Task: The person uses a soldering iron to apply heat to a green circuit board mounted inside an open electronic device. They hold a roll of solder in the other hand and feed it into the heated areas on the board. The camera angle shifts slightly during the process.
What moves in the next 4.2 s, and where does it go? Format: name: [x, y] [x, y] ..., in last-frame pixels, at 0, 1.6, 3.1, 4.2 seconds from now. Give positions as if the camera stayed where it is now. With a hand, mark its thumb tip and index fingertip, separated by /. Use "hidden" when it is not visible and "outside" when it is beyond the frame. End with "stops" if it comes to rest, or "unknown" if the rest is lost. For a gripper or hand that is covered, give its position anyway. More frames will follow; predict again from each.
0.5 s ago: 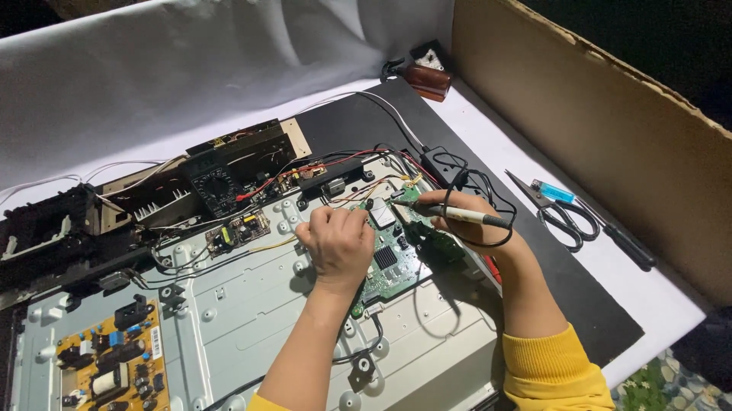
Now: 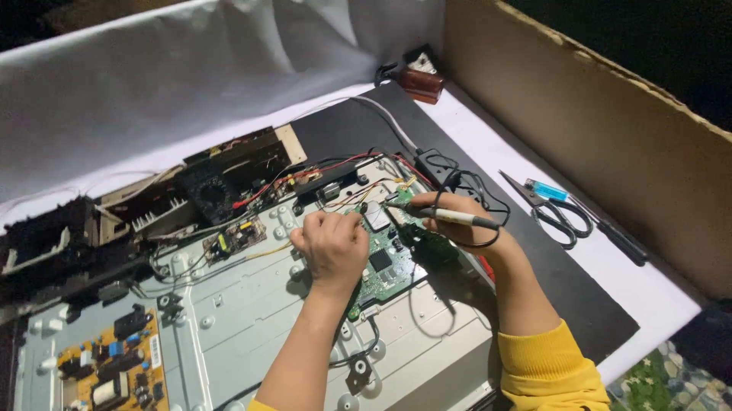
soldering iron: [448, 215] [594, 233] [552, 224] [552, 224]
left hand: [350, 227]/[359, 219] outside outside outside
right hand: [427, 219]/[412, 200] [605, 214]/[583, 203] outside [476, 340]/[471, 335]

